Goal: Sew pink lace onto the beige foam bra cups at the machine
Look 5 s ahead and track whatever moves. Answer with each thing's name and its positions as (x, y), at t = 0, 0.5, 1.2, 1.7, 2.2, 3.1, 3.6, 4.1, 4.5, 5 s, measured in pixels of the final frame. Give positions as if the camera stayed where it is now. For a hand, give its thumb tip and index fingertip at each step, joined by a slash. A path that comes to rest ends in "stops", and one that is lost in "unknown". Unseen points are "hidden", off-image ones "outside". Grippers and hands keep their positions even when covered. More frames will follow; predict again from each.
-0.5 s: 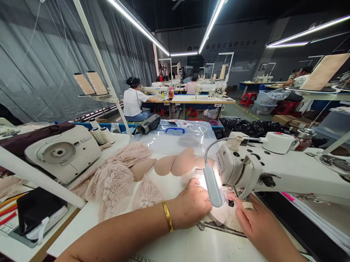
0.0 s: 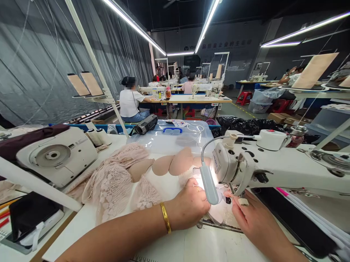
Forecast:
beige foam bra cup with pink lace: (213, 204) (207, 193) (199, 178) (197, 173) stops
small pink lace piece: (145, 194) (145, 194) (145, 194) (145, 194) (149, 240) (173, 249) (171, 245) (170, 245) (178, 249) outside
right hand: (235, 202)/(227, 197) (232, 214)/(223, 219) (225, 209)/(224, 216) (225, 214)/(218, 208) (208, 233)/(195, 222) (195, 211)/(196, 226) (194, 210)/(194, 223) (193, 210)/(194, 224) (203, 202)/(193, 214) (196, 236)/(196, 224)

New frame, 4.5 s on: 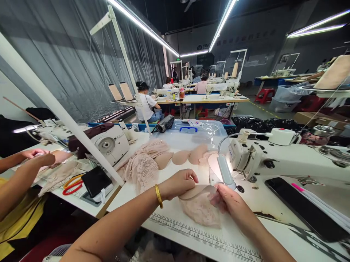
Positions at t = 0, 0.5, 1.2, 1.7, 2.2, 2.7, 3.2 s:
small pink lace piece: (201, 207) (204, 220) (197, 182) (204, 175) (203, 174) (207, 169) (206, 165)
left hand: (191, 182)/(195, 182) (221, 216)/(220, 186) (207, 204)/(202, 201) (212, 191)/(209, 194) (220, 196)/(213, 195) (221, 193)/(215, 188) (221, 185)/(218, 183)
right hand: (219, 182)/(210, 193) (213, 205)/(212, 200) (224, 197)/(218, 203) (237, 198)/(224, 195) (238, 199)/(225, 197) (237, 194)/(225, 192) (238, 194)/(227, 191)

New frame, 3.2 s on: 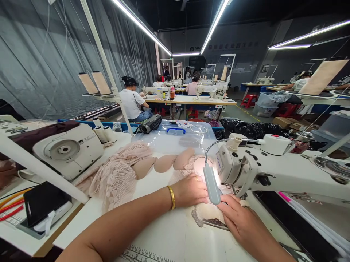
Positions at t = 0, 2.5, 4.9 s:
beige foam bra cup with pink lace: hidden (190, 231) (213, 220)
left hand: (207, 199)/(205, 197) (190, 210)/(195, 209) (203, 214)/(198, 213)
right hand: (226, 211)/(214, 207) (208, 258)/(216, 211) (229, 211)/(217, 205)

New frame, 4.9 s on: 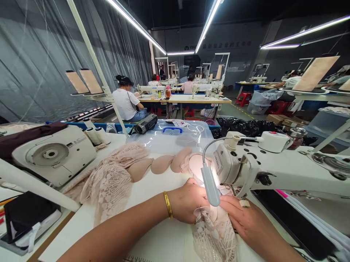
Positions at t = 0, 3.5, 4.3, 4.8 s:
beige foam bra cup with pink lace: (213, 222) (203, 184) (210, 202) (207, 199)
left hand: (203, 216)/(197, 216) (204, 198)/(196, 197) (195, 204)/(204, 205) (194, 199)/(201, 201)

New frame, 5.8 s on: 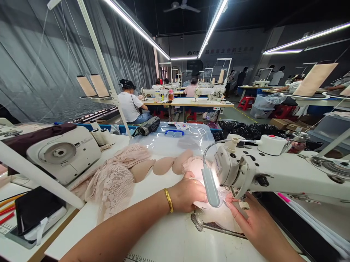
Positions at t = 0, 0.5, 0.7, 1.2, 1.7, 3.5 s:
beige foam bra cup with pink lace: (207, 193) (206, 193) (207, 192) (208, 194) (206, 190) (198, 173)
right hand: (230, 204)/(227, 203) (230, 206)/(231, 208) (230, 207)/(233, 210) (227, 216)/(224, 214) (223, 226)/(220, 231) (221, 209)/(215, 204)

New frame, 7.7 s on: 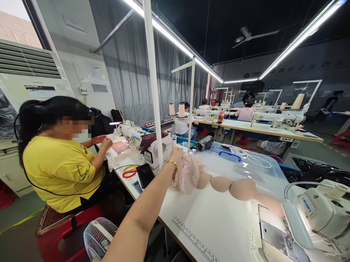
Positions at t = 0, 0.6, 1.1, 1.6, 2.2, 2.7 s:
pink lace panel: hidden hidden outside (268, 254) outside outside

